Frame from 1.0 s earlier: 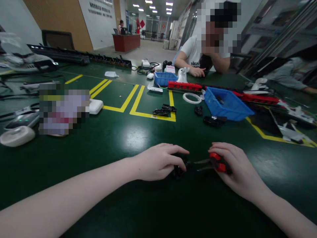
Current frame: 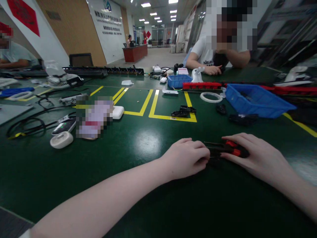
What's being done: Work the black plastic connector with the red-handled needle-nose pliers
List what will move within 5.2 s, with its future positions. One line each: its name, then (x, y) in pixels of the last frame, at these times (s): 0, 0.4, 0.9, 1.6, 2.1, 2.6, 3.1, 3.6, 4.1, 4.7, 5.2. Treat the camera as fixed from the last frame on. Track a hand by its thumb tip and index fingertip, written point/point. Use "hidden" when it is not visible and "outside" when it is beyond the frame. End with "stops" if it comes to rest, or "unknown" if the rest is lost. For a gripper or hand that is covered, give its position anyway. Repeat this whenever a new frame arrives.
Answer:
red-handled needle-nose pliers: (229, 148) (230, 148) (233, 147) (232, 156) (226, 160) (220, 166) (221, 162) (230, 159) (229, 170) (227, 176) (233, 182)
black plastic connector: (211, 156) (194, 147) (192, 147) (190, 154) (192, 155) (192, 157) (193, 156) (193, 167) (195, 176) (194, 182) (195, 186)
left hand: (205, 160)/(206, 160) (190, 149)/(191, 149) (187, 150)/(194, 136) (193, 158)/(191, 152) (187, 158)/(193, 157) (187, 159)/(192, 157) (189, 159)/(193, 158) (200, 174)/(198, 172) (203, 183)/(203, 176) (204, 192)/(202, 188) (206, 197)/(215, 184)
right hand: (221, 153)/(222, 141) (234, 156)/(228, 138) (231, 155)/(236, 144) (232, 160)/(233, 144) (226, 164)/(227, 147) (223, 172)/(220, 152) (223, 167)/(217, 147) (240, 159)/(229, 151) (234, 167)/(223, 157) (231, 171)/(221, 162) (225, 186)/(229, 169)

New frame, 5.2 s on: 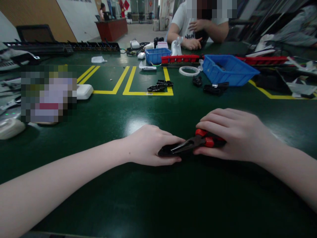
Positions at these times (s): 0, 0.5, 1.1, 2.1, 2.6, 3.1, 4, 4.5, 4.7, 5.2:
black plastic connector: (168, 151) (168, 150) (169, 152) (167, 155) (168, 154) (167, 154) (168, 149) (168, 150) (168, 148) (168, 138)
left hand: (177, 158)/(186, 146) (181, 158)/(181, 148) (178, 158)/(182, 145) (176, 157)/(183, 149) (177, 156)/(183, 149) (178, 155)/(183, 146) (181, 155)/(182, 141) (174, 149)/(179, 139) (174, 146)/(179, 137) (175, 146)/(184, 125)
right hand: (194, 145)/(199, 130) (198, 138)/(199, 136) (204, 135)/(205, 133) (203, 139)/(204, 138) (206, 137)/(205, 137) (204, 137)/(204, 138) (202, 138)/(208, 136) (203, 142)/(205, 141) (203, 141)/(205, 140) (205, 136)/(207, 135)

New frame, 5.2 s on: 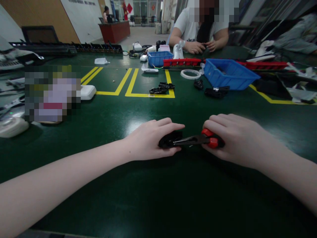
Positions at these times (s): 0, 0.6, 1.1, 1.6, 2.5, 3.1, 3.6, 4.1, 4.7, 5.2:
red-handled needle-nose pliers: (206, 139) (204, 141) (205, 140) (205, 142) (207, 140) (206, 141) (207, 140) (210, 142) (212, 146) (212, 147)
black plastic connector: (169, 140) (168, 142) (167, 142) (168, 143) (169, 144) (169, 143) (169, 144) (168, 146) stops
left hand: (176, 148)/(185, 127) (175, 150)/(178, 134) (175, 150)/(179, 134) (177, 152)/(180, 135) (179, 154)/(189, 137) (181, 153)/(188, 135) (181, 152)/(184, 135) (182, 149)/(182, 137) (182, 150)/(179, 140) (181, 150)/(179, 141)
right hand: (206, 139)/(208, 138) (204, 141)/(206, 140) (204, 142)/(207, 141) (204, 142)/(207, 142) (205, 141)/(210, 141) (204, 142)/(210, 142) (204, 142)/(211, 141) (206, 143)/(214, 144) (210, 147)/(216, 148) (211, 147)/(217, 148)

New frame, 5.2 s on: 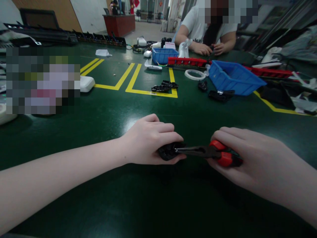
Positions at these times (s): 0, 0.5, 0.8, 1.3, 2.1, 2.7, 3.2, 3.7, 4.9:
red-handled needle-nose pliers: (214, 153) (216, 152) (218, 149) (214, 147) (216, 144) (211, 147) (212, 142) stops
black plastic connector: (168, 151) (169, 151) (171, 149) (173, 144) (170, 136) (169, 139) (172, 134) (174, 132) (167, 132)
left hand: (182, 154)/(179, 143) (183, 153)/(180, 142) (185, 152)/(185, 140) (184, 148)/(180, 142) (183, 149)/(181, 135) (179, 147)/(181, 140) (179, 139)/(183, 135) (181, 135)/(181, 131) (182, 140)/(185, 133)
right hand: (214, 153)/(220, 154) (216, 153)/(219, 152) (220, 151)/(220, 148) (210, 150)/(216, 149) (212, 146)/(217, 146) (209, 150)/(215, 152) (208, 145)/(214, 149) (204, 141)/(210, 145) (209, 143)/(213, 143)

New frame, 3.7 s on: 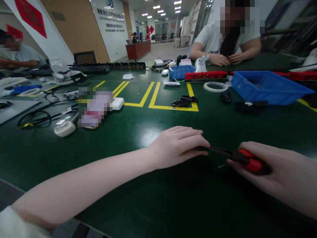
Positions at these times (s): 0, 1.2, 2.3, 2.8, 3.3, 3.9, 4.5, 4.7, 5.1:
red-handled needle-nose pliers: (244, 159) (245, 159) (249, 160) (254, 161) (250, 166) (249, 168) (247, 169) (242, 169) (247, 168)
black plastic connector: (199, 148) (191, 148) (194, 149) (193, 150) (189, 156) (192, 155) (191, 159) (191, 165) (193, 160)
left hand: (207, 152)/(207, 148) (209, 158)/(211, 150) (206, 161)/(211, 145) (205, 163)/(210, 147) (203, 171)/(208, 156) (205, 169)/(210, 156) (204, 168)/(212, 156) (204, 171)/(216, 163) (206, 171)/(216, 158)
right hand: (233, 159)/(241, 165) (240, 162)/(245, 162) (252, 160)/(254, 160) (260, 161)/(259, 161) (255, 165)/(253, 163) (254, 168)/(256, 171) (252, 170)/(255, 172) (249, 169)/(252, 171) (252, 168)/(256, 171)

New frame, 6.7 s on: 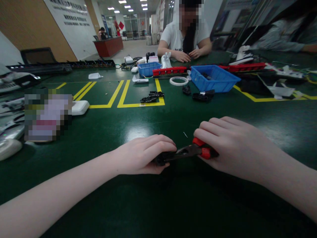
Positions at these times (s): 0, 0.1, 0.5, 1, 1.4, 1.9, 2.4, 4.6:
red-handled needle-nose pliers: (198, 149) (198, 146) (199, 136) (200, 122) (200, 122) (199, 124) (206, 126) (212, 125)
black plastic connector: (161, 159) (162, 157) (160, 144) (163, 141) (164, 145) (165, 145) (165, 145) (170, 146)
left hand: (164, 163)/(176, 152) (165, 161)/(176, 148) (163, 148)/(169, 138) (160, 147)/(167, 138) (164, 152)/(170, 138) unknown
right hand: (204, 146)/(201, 145) (202, 144)/(198, 140) (200, 135)/(197, 131) (196, 124)/(198, 119) (195, 125)/(195, 116) (195, 126)/(194, 117) (215, 137)/(212, 118) (218, 137)/(235, 99)

